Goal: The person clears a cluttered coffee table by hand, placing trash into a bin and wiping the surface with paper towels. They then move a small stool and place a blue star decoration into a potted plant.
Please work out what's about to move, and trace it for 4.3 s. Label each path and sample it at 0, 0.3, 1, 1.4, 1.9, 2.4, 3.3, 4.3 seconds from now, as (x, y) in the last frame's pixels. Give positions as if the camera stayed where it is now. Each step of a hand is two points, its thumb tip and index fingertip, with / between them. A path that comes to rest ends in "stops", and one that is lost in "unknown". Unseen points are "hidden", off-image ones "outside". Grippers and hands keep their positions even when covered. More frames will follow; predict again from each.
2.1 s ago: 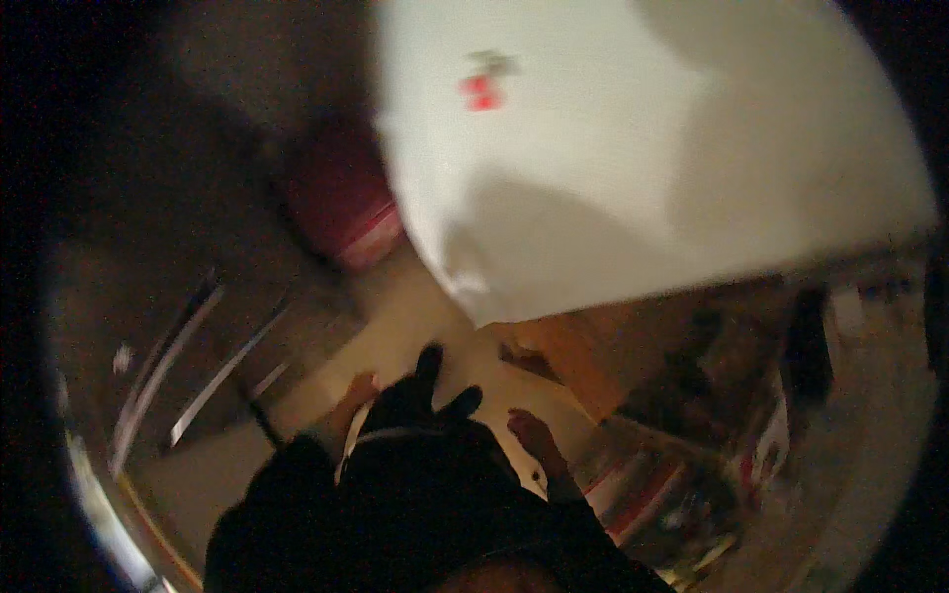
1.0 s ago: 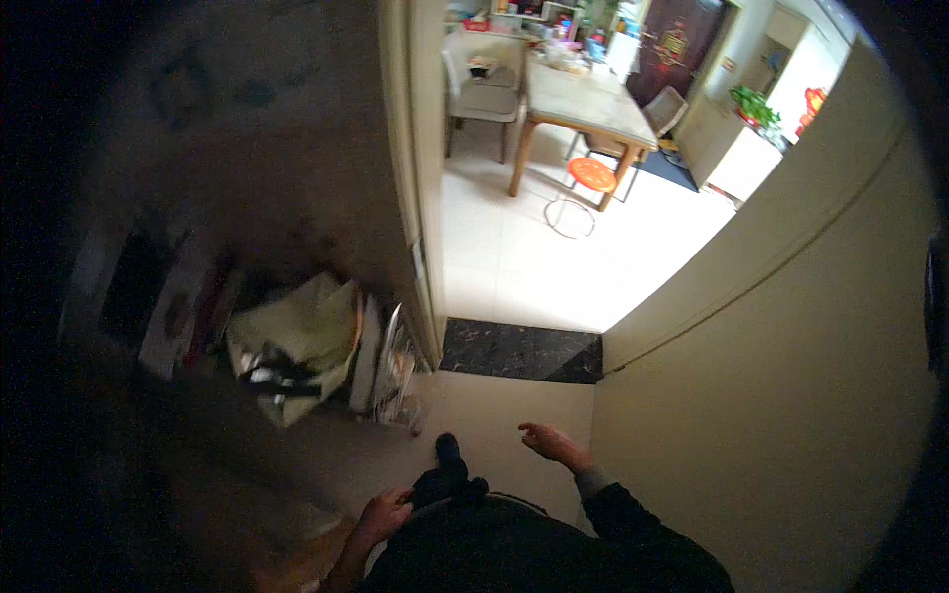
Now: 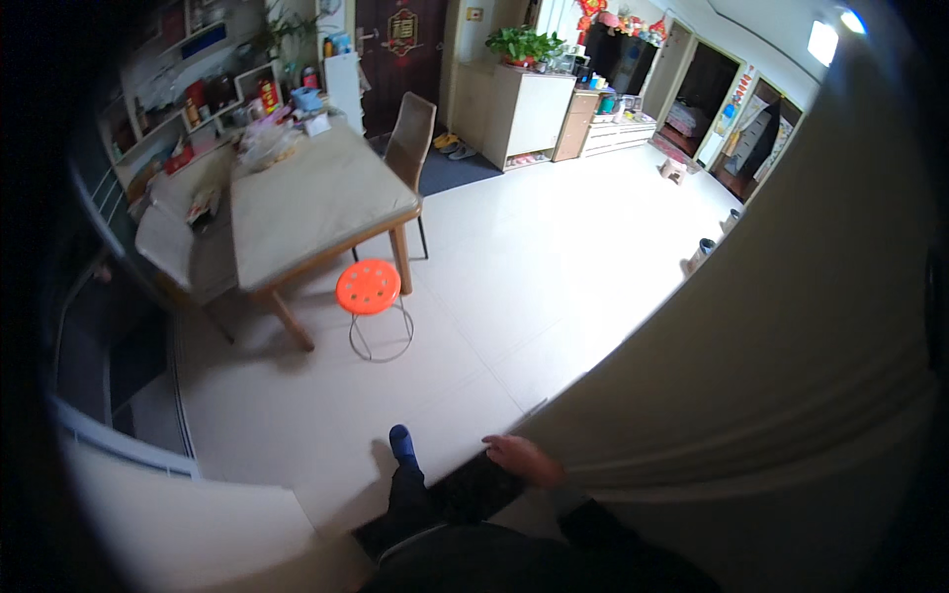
left hand: (374, 572)/(375, 572) (345, 435)/(347, 437) (436, 299)/(433, 300) (518, 205)/(517, 206) (573, 236)/(571, 239) (639, 221)/(638, 224) (684, 251)/(681, 252) (720, 275)/(718, 277)
right hand: (489, 452)/(485, 439) (497, 402)/(493, 394) (570, 288)/(572, 288) (605, 275)/(606, 278) (678, 270)/(680, 275) (766, 162)/(775, 158) (808, 206)/(811, 201) (828, 243)/(829, 241)

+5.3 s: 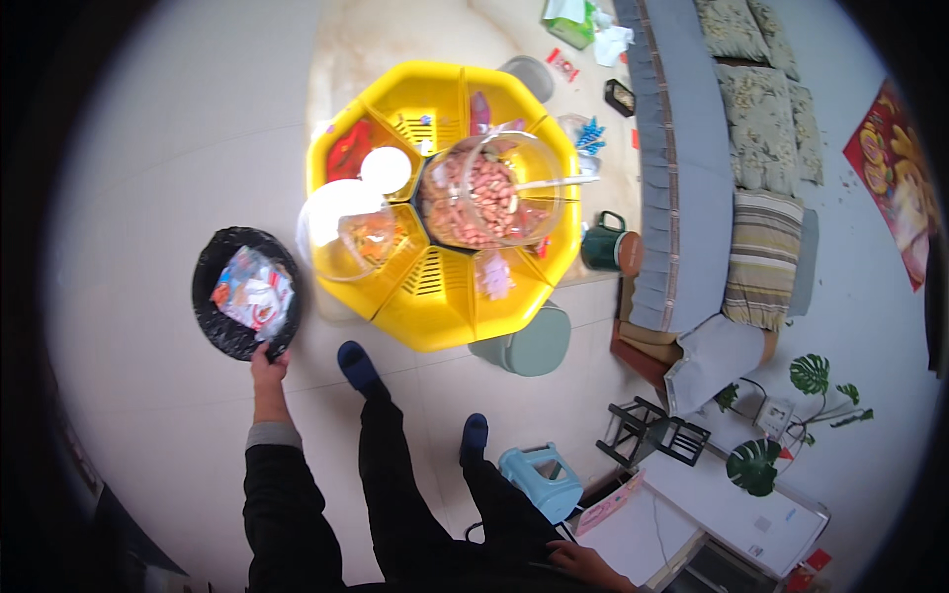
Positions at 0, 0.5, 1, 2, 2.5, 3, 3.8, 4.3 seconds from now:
trash bin with black liner: (248, 294) (292, 412) (443, 491) (652, 413) (693, 353) (694, 298) (643, 288) (633, 279)
small black rectangular box: (620, 98) (620, 98) (620, 98) (620, 98) (620, 98) (587, 101) (409, 69) (430, 96)
left hand: (272, 343)/(268, 338) (298, 463)/(292, 449) (449, 535)/(430, 519) (641, 453)/(632, 453) (699, 380)/(689, 382) (721, 320)/(715, 322) (683, 290)/(680, 293) (672, 285)/(665, 288)
right hand: (553, 557)/(551, 544) (601, 515)/(593, 504) (735, 414)/(732, 407) (740, 195)/(728, 190) (665, 129)/(648, 124) (584, 123)/(569, 87) (415, 81)/(393, 56) (499, 147)/(480, 153)

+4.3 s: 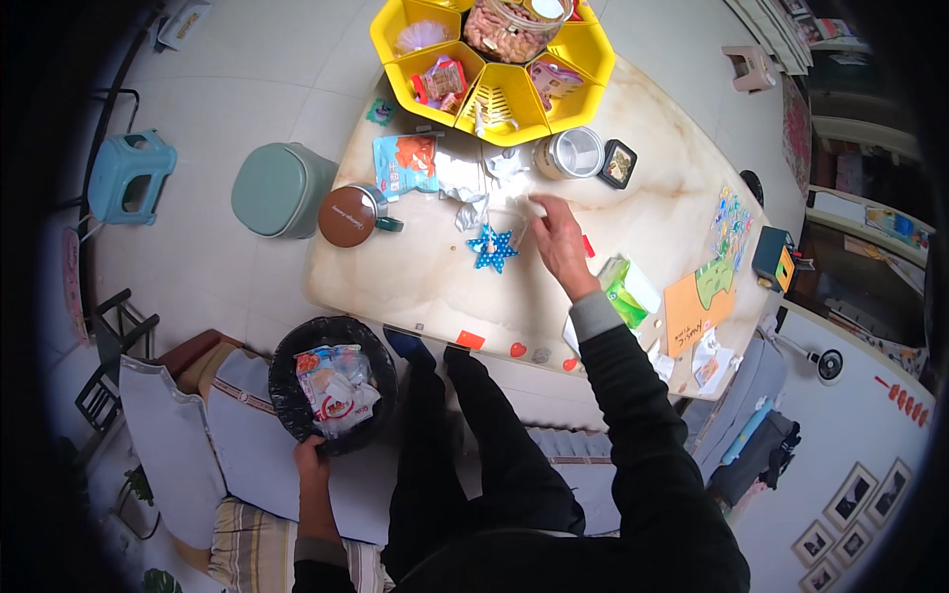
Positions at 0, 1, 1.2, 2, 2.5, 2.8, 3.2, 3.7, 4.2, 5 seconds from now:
trash bin with black liner: (334, 384) (361, 399) (364, 399) (365, 396) (366, 392) (366, 388) stops
blue star decoration on a stick: (491, 248) (481, 246) (506, 260) (535, 288) (503, 298) (508, 292) (538, 294) (576, 282) (626, 199) (634, 199)
clear plastic wrapper: hidden hidden (506, 282) (511, 289) (506, 271) (503, 260) (499, 246) stops
small crumpled white tissue: (504, 166) (504, 166) (504, 166) (504, 166) (504, 166) (504, 166) (504, 166) (504, 166) (504, 166) (506, 190)
twisted crumpled white tissue: (467, 206) (467, 206) (467, 206) (467, 206) (467, 206) (467, 206) (467, 206) (467, 206) (467, 206) (517, 192)
left hand: (321, 438)/(317, 429) (333, 448)/(330, 440) (337, 447)/(334, 439) (338, 443)/(335, 436) (338, 440)/(336, 431) (337, 437)/(334, 429) (336, 436)/(333, 427) (336, 435)/(333, 427) (340, 436)/(338, 429) (346, 434)/(344, 427)
right hand: (537, 217)/(537, 195) (488, 254)/(497, 246) (520, 263)/(509, 269) (538, 297)/(529, 302) (527, 300)/(527, 287) (518, 294)/(528, 286) (550, 295)/(539, 289) (587, 284)/(573, 277) (642, 201)/(637, 198) (517, 199)/(517, 178)

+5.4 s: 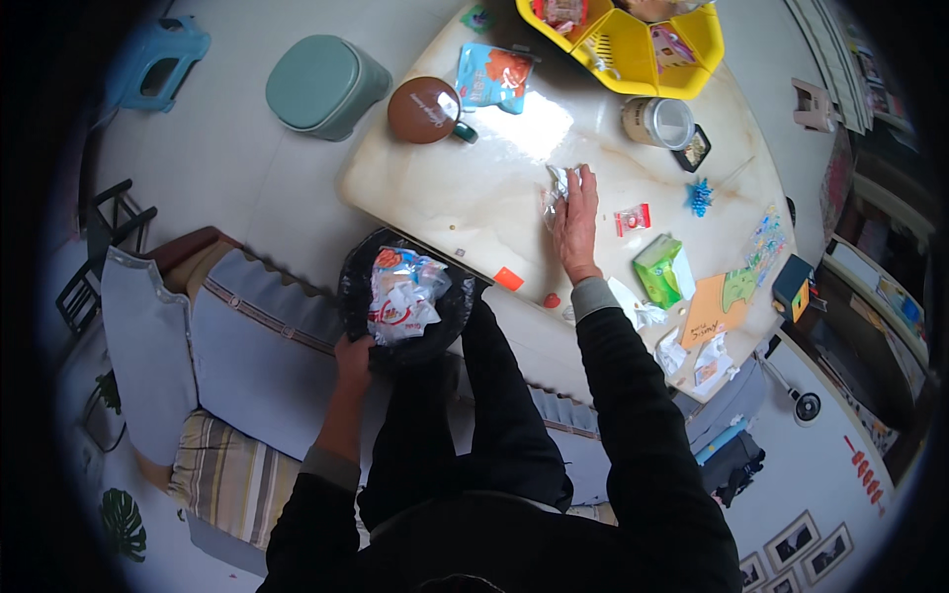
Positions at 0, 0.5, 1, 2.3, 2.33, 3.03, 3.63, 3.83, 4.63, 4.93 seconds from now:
clear plastic wrapper: (552, 216) (408, 271) (436, 274) hidden hidden hidden hidden hidden hidden hidden
small crumpled white tissue: (556, 185) (532, 186) (507, 187) (507, 126) (509, 128) (524, 178) (509, 164) (509, 164) (512, 174) (501, 184)
twisted crumpled white tissue: (555, 193) hidden hidden (505, 123) (508, 125) (517, 146) (502, 116) (522, 113) (521, 159) (500, 178)
blue and orange snack bag: (494, 77) (494, 77) (494, 77) (497, 78) (500, 80) (609, 155) stops
right hand: (564, 201)/(571, 169) (424, 297)/(408, 275) (518, 206)/(511, 191) (513, 103)/(525, 98) (513, 105)/(524, 103) (525, 155)/(522, 137) (502, 113)/(506, 103) (535, 83)/(542, 72) (508, 193)/(520, 153) (520, 217)/(505, 188)

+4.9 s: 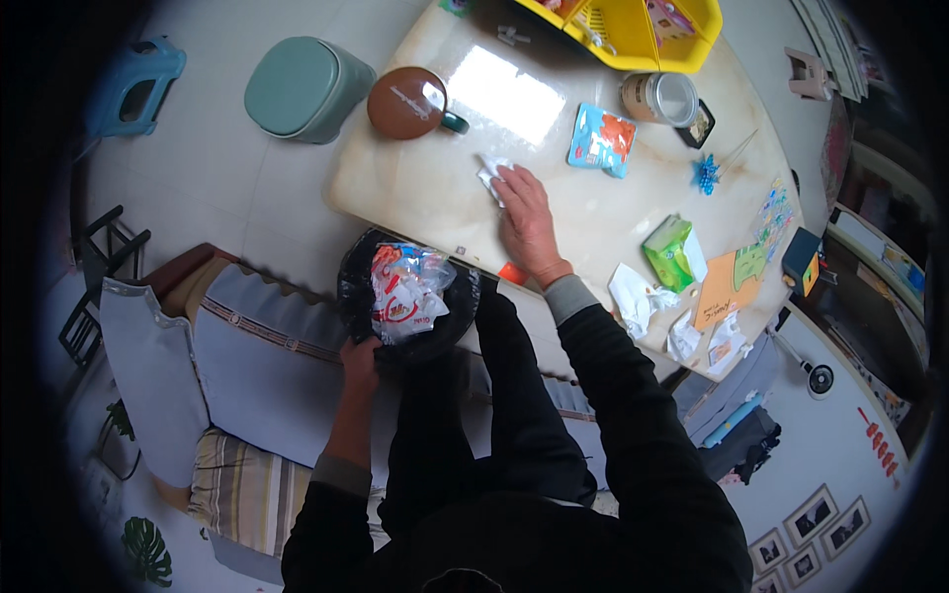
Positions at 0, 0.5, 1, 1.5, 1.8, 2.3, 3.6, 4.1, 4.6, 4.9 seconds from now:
trash bin with black liner: (408, 294) (425, 305) (483, 325) (508, 327) (505, 333) (494, 326) (506, 339) (518, 342) stops
small crumpled white tissue: (492, 178) (477, 251) (654, 282) (650, 298) (647, 307) (643, 322) stops
twisted crumpled white tissue: (491, 172) (475, 246) (655, 281) (650, 297) (648, 307) (643, 322) stops
green tissue pack: (673, 252) (673, 252) (673, 252) (654, 241) (672, 222) (738, 285) (812, 274) stops
orange booklet with green cartoon: (731, 285) (731, 285) (731, 285) (731, 285) (731, 285) (731, 285) (731, 285) (723, 274) (731, 276) (763, 288)
left hand: (377, 339)/(372, 331) (400, 353)/(393, 344) (452, 363)/(447, 356) (488, 369)/(480, 363) (482, 373)/(475, 368) (474, 368)/(469, 362) (490, 389)/(486, 380) (507, 385)/(500, 378) stops
right hand: (514, 211)/(496, 182) (499, 275)/(486, 259) (648, 305)/(653, 291) (663, 265)/(682, 239) (683, 247)/(683, 239) (728, 308)/(721, 299) (784, 295)/(778, 288) (695, 309)/(691, 316) (705, 303)/(701, 303) (744, 303)/(741, 303)

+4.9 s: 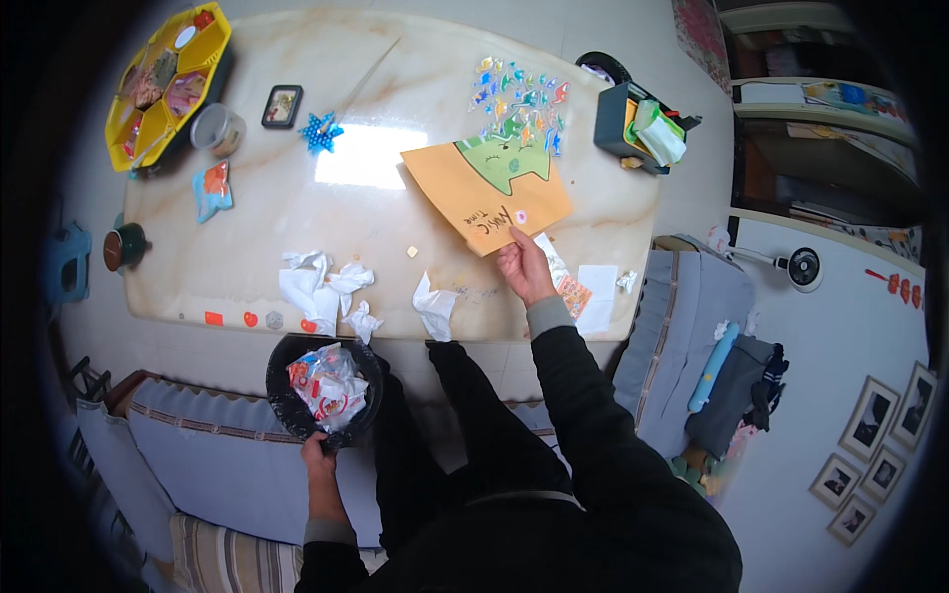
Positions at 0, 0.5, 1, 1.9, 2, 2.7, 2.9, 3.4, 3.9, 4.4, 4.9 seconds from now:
orange booklet with green cartoon: (486, 188) (618, 234) (619, 213) (626, 205) stops
clear sheet of colorful stickers: (519, 104) (519, 104) (519, 104) (519, 104) (519, 104) (560, 142) (613, 210) (626, 209) stops
white napkin with crumpled tissue: (552, 261) (552, 261) (552, 261) (552, 261) (552, 261) (552, 261) (552, 261) (552, 261) (516, 272) (486, 258) (486, 258)
right hand: (515, 227)/(511, 230) (614, 281)/(611, 283) (608, 247)/(604, 246) (553, 167)/(560, 155) (543, 146)/(562, 132) (598, 172)/(601, 170) (654, 229)/(655, 224) (665, 241)/(685, 231) (520, 275)/(532, 258) (556, 307)/(581, 305) (602, 302)/(595, 302)

